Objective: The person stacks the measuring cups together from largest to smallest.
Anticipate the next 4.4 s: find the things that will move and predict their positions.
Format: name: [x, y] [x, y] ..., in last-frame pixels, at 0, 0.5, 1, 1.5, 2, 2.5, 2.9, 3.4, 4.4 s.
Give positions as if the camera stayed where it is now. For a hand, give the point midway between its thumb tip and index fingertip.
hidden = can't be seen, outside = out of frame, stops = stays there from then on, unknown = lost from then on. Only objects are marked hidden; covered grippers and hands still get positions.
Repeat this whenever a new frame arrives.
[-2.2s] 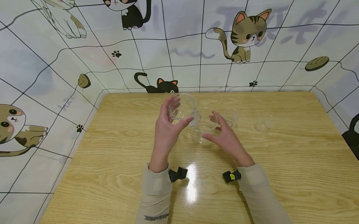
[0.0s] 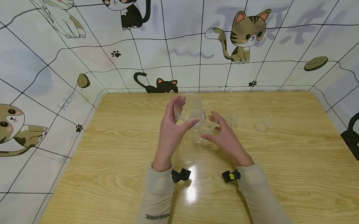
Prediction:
medium-large clear measuring cup: [190, 111] [192, 112] [194, 112] [197, 114] [198, 114] [199, 115] stops
left hand: [191, 108] [195, 109] [197, 110] [200, 111] [201, 111] [201, 111] [202, 112] stops

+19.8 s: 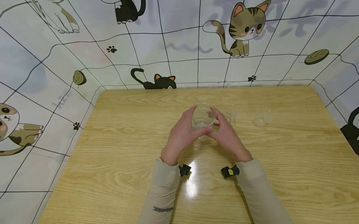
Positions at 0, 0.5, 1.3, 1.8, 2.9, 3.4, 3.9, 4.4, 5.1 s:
right hand: [209, 118] [209, 118] [210, 118] [210, 118] [214, 117] [215, 118] [217, 117] [225, 111] [238, 106]

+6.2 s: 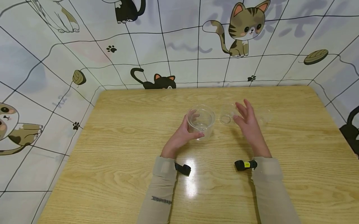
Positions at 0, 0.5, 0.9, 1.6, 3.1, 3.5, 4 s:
right hand: [241, 106] [239, 108] [237, 110] [235, 112] [231, 114] stops

